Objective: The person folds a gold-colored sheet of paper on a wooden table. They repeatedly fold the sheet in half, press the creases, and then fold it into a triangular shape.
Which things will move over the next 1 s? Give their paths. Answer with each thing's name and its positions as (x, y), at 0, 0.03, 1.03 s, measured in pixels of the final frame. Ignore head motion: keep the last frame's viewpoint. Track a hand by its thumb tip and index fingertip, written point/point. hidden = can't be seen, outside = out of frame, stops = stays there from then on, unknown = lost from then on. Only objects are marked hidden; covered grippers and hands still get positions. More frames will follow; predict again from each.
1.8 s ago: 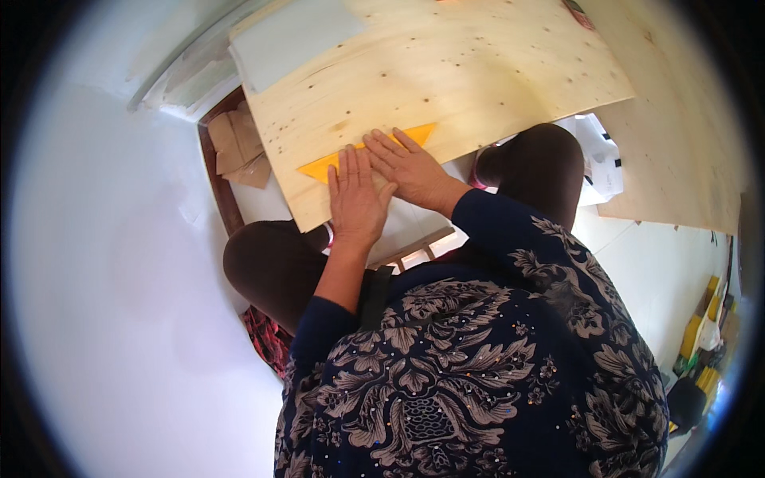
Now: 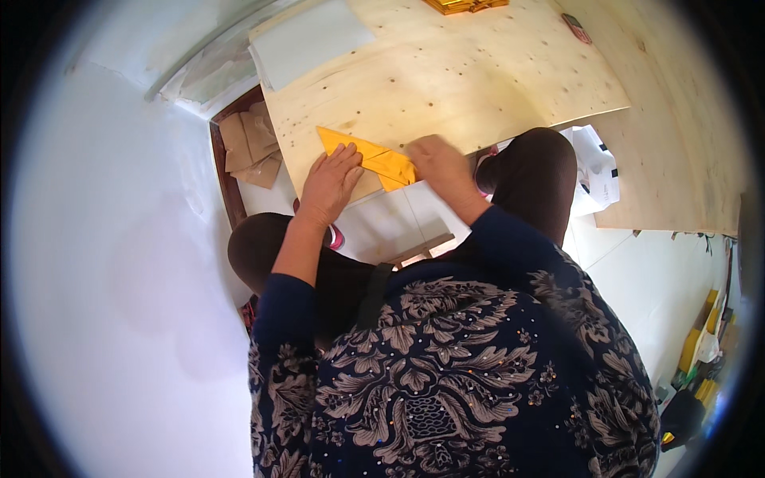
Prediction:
folded gold paper sheet: (375, 159) (375, 159) (354, 149)
left hand: (360, 168)/(357, 154) (358, 168)/(357, 155) (349, 151)/(343, 133)
right hand: (395, 166)/(399, 160) (409, 158)/(414, 156) (368, 117)/(372, 113)

